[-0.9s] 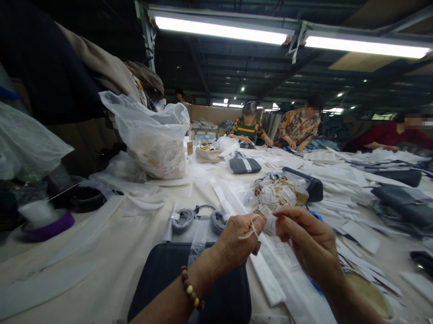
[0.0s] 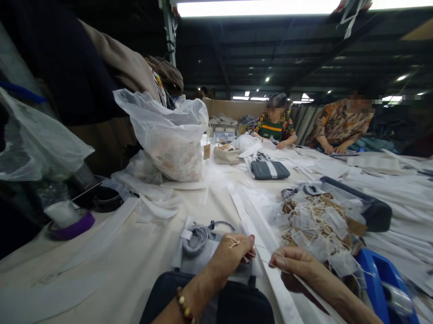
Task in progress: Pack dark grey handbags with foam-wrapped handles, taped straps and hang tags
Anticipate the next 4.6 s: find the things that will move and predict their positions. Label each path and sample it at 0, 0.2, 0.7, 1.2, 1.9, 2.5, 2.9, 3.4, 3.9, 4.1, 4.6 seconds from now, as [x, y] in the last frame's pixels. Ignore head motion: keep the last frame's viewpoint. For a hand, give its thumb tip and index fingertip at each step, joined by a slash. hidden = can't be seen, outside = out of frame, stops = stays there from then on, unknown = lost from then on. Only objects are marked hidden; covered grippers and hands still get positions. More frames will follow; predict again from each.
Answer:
hang tag with string: [292, 281] [291, 240] [244, 225] [249, 223] [243, 220] [233, 224] [228, 226] [225, 222] [221, 222] [222, 223] [233, 222]
left hand: [256, 237]/[255, 257] [233, 222]/[228, 234] [231, 229]/[230, 218] [235, 228]/[237, 221] [228, 233]/[224, 236] [220, 229]/[222, 225] [223, 229]/[222, 222] [221, 222]/[219, 215] [217, 223]/[221, 224] [214, 224]/[222, 224] [214, 229]/[216, 239]
right hand: [275, 256]/[273, 269] [263, 210]/[262, 218] [234, 225]/[232, 228] [234, 222]/[231, 223] [231, 217]/[232, 215] [228, 215]/[230, 219] [228, 222]/[225, 223] [224, 223]/[225, 230] [223, 224]/[219, 219] [217, 224]/[219, 219] [231, 217]/[233, 216]

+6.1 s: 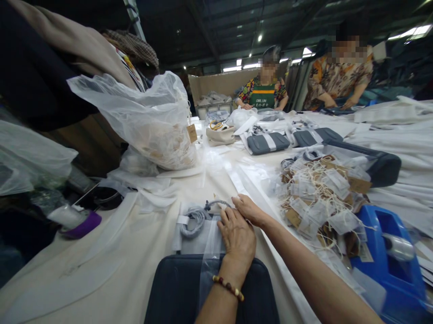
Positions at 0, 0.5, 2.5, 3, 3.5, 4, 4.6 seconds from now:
dark grey handbag with taped strap: [211, 286] [211, 286] [211, 286] [211, 286] [211, 286] [214, 289] [215, 295]
left hand: [240, 220]/[235, 213] [238, 227]/[235, 217] [193, 227]/[194, 225] [188, 236]/[188, 237] [186, 241]/[186, 244] [186, 234]/[187, 239] [193, 236]/[180, 233]
right hand: [226, 198]/[229, 202] [228, 197]/[230, 203] [181, 207]/[186, 205] [178, 211]/[184, 209] [177, 210]/[183, 207] [240, 233]/[242, 237] [239, 249]/[240, 249]

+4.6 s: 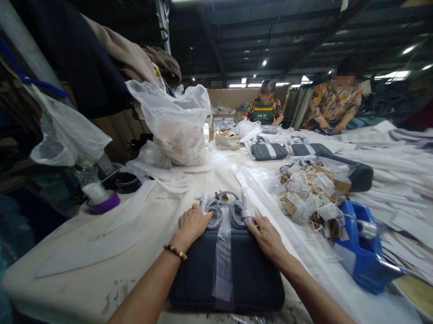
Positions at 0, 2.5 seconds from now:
right hand: [248, 224]/[247, 227] [326, 271]/[308, 267]

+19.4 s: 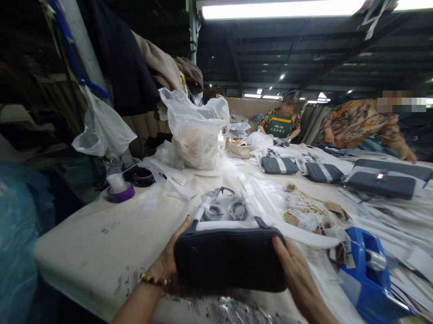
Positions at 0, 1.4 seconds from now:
dark grey handbag with foam-wrapped handles: [230, 257] [233, 236]
left hand: [195, 219]/[205, 236] [192, 225]/[194, 227]

